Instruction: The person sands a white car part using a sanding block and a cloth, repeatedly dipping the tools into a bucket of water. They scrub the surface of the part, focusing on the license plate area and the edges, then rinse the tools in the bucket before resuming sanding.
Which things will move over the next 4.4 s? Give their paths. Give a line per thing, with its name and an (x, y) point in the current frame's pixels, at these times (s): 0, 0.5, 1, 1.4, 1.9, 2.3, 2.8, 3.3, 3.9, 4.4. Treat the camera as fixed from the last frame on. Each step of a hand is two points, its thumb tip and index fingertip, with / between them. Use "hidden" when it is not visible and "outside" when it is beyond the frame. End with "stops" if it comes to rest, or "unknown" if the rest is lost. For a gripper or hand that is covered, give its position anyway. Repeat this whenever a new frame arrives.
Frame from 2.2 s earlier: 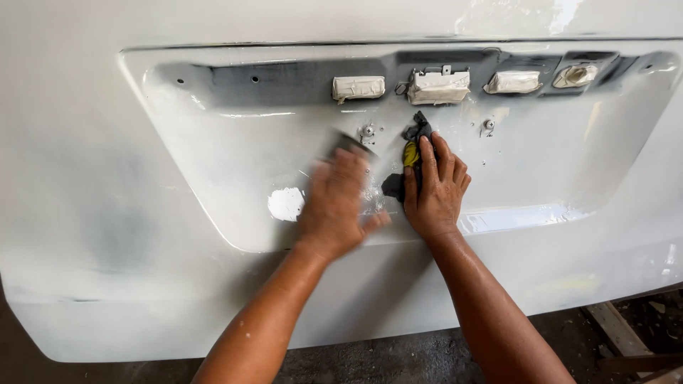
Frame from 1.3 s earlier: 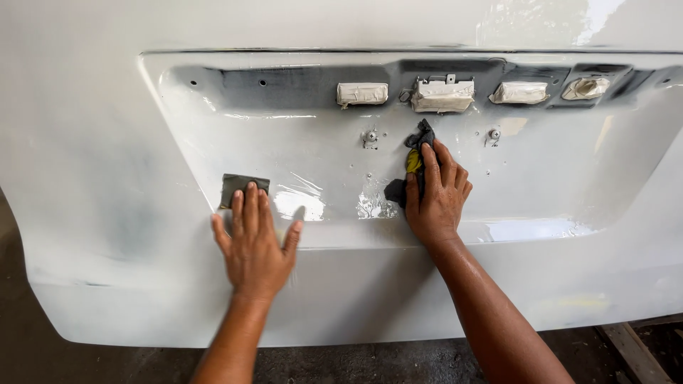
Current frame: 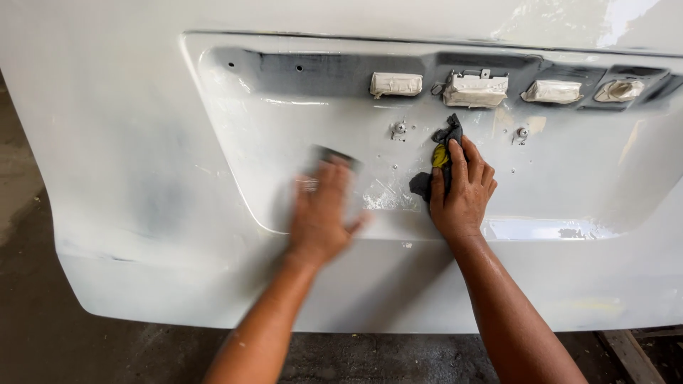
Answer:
dark square sandpaper piece: (335, 165) (300, 155) (260, 215) (214, 221) (299, 182) (379, 162) (386, 167) (478, 156) (444, 178) (494, 171)
gray and yellow cloth: (441, 158) (436, 157) (232, 123) (235, 188) (490, 205) (409, 192) (357, 183) (400, 193) (361, 193) (370, 197)
left hand: (363, 213)/(337, 166) (357, 216)/(329, 170) (295, 255)/(272, 224) (249, 261)/(226, 226) (336, 228)/(314, 188) (383, 229)/(384, 163) (345, 199)/(355, 169) (359, 195)/(376, 166) (345, 215)/(349, 188) (378, 210)/(378, 161)
right hand: (438, 173)/(451, 142) (437, 172)/(447, 142) (230, 138)/(224, 109) (223, 197)/(233, 186) (473, 202)/(492, 197) (408, 181)/(412, 172) (370, 192)/(383, 168) (454, 184)/(473, 152) (457, 208)/(459, 179) (466, 212)/(486, 166)

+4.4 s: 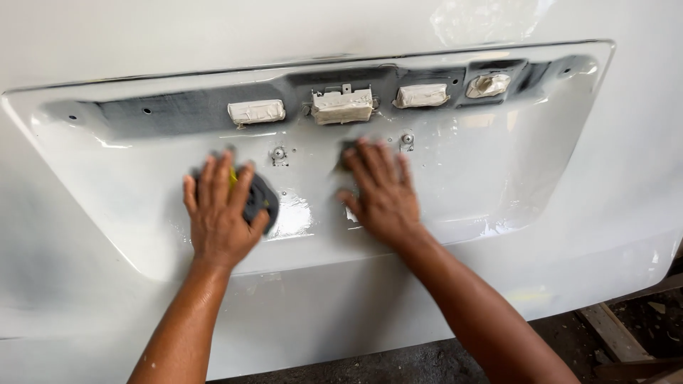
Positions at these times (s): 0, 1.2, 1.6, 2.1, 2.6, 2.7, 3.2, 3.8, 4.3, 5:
dark square sandpaper piece: (353, 156) (311, 151) (315, 197) (333, 185) (393, 178) (344, 186) (294, 200) (381, 149) (448, 201) (383, 212)
gray and yellow cloth: (249, 196) (249, 160) (251, 166) (230, 177) (230, 175) (231, 177) (231, 176) (231, 177) (236, 172) (309, 164)
left hand: (263, 207)/(247, 162) (266, 169)/(240, 134) (264, 182)/(249, 141) (243, 189)/(228, 154) (246, 190)/(228, 155) (244, 188)/(228, 154) (245, 189)/(229, 153) (247, 189)/(230, 154) (250, 182)/(235, 148) (318, 177)/(311, 141)
right hand: (337, 195)/(346, 152) (299, 196)/(310, 147) (308, 239)/(319, 189) (316, 226)/(336, 182) (351, 214)/(379, 180) (311, 233)/(338, 190) (295, 240)/(311, 193) (337, 199)/(362, 159) (400, 230)/(429, 200) (366, 258)/(387, 213)

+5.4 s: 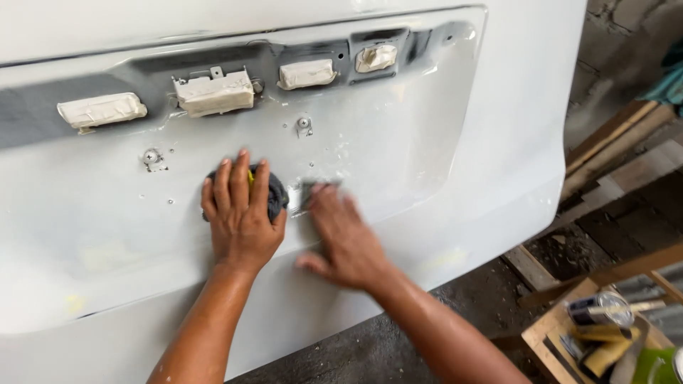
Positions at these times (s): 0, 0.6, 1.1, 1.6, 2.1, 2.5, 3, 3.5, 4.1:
dark square sandpaper piece: (318, 194) (412, 189) (429, 148) (413, 150) (396, 94) (369, 104) (377, 185) (446, 145) (444, 139)
gray and yellow cloth: (259, 190) (284, 188) (286, 182) (282, 183) (282, 185) (286, 186) (285, 183) stops
left hand: (280, 209)/(262, 164) (297, 194)/(280, 160) (299, 191)/(282, 157) (298, 193)/(280, 159) (300, 193)/(279, 159) (301, 194)/(281, 161) (302, 192)/(283, 158) stops
right hand: (313, 244)/(334, 183) (423, 229)/(411, 182) (435, 188)/(425, 141) (408, 190)/(411, 142) (367, 151)/(369, 111) (360, 149)/(366, 106) (390, 230)/(379, 190) (433, 192)/(436, 152) (409, 185)/(425, 147)

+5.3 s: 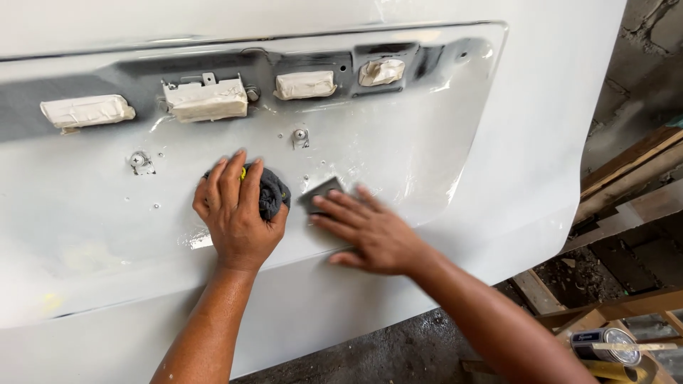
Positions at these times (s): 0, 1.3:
dark square sandpaper piece: (322, 197) (314, 251)
gray and yellow cloth: (261, 190) (49, 319)
left hand: (278, 202)/(261, 165) (73, 319)/(34, 289)
right hand: (337, 245)/(331, 196) (305, 278)/(318, 241)

